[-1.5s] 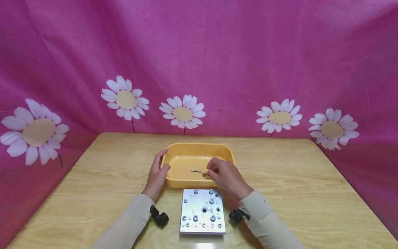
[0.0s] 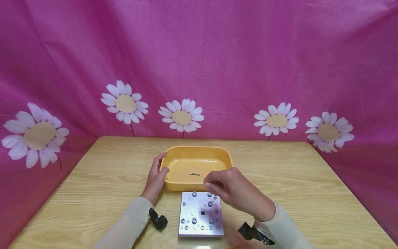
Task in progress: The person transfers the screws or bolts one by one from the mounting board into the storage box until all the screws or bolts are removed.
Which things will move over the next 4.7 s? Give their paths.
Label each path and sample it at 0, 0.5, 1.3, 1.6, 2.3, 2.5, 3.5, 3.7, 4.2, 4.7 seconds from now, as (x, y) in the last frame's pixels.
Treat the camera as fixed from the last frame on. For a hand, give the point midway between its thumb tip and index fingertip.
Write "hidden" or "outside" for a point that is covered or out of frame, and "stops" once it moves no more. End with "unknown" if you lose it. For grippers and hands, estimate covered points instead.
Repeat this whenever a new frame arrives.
right hand: (207, 187) (220, 210) (222, 222) (221, 223) (220, 222) (220, 223) (220, 222) (221, 221) stops

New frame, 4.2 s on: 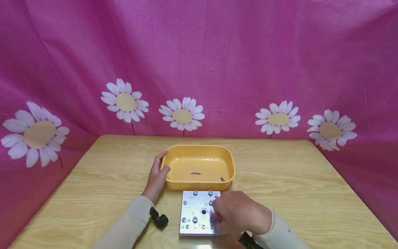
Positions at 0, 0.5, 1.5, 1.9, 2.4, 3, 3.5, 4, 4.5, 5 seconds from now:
right hand: (223, 218) (222, 218) (221, 218) (219, 216) (218, 215) (218, 214) (216, 213) (213, 207) (206, 190) (204, 176)

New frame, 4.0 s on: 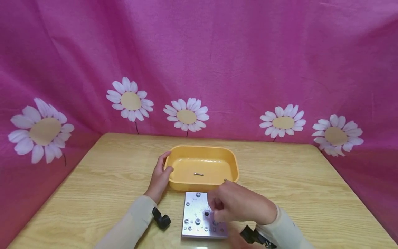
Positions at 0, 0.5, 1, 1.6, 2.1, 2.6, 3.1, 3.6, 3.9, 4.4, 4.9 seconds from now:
silver screw: hidden hidden hidden hidden (203, 164) (204, 165) (207, 168) (205, 173) (205, 174) (206, 179) (206, 179)
right hand: (217, 209) (210, 192) (208, 177) (206, 170) (207, 164) (207, 163) (207, 166) (207, 170) (207, 171) (209, 170) (212, 168)

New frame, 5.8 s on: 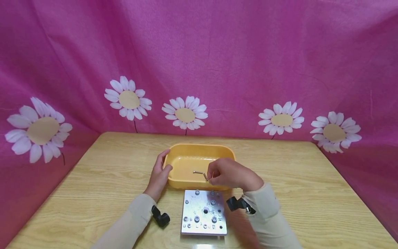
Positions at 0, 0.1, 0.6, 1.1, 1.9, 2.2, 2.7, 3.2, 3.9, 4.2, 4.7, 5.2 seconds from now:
right hand: (212, 179) (211, 181) (210, 204) (207, 220) (209, 221) (209, 222) (210, 221) (209, 222) (209, 221) (209, 220) (209, 218) (210, 215)

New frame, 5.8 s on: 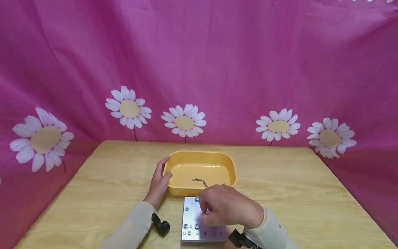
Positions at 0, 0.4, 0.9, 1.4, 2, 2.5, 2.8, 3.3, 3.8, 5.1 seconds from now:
thin silver screw: hidden (200, 204) (203, 180) (204, 168) (206, 168) (206, 174) (206, 174) (209, 184) (209, 184) hidden
right hand: (206, 211) (206, 201) (210, 178) (211, 168) (212, 168) (212, 171) (212, 172) (212, 170) (210, 171) (197, 204)

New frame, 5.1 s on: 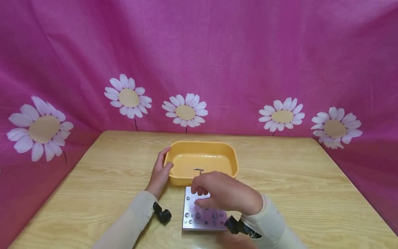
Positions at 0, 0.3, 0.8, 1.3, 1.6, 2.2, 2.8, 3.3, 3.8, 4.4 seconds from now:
right hand: (198, 195) (196, 207) (196, 215) (194, 219) (193, 220) (195, 218) stops

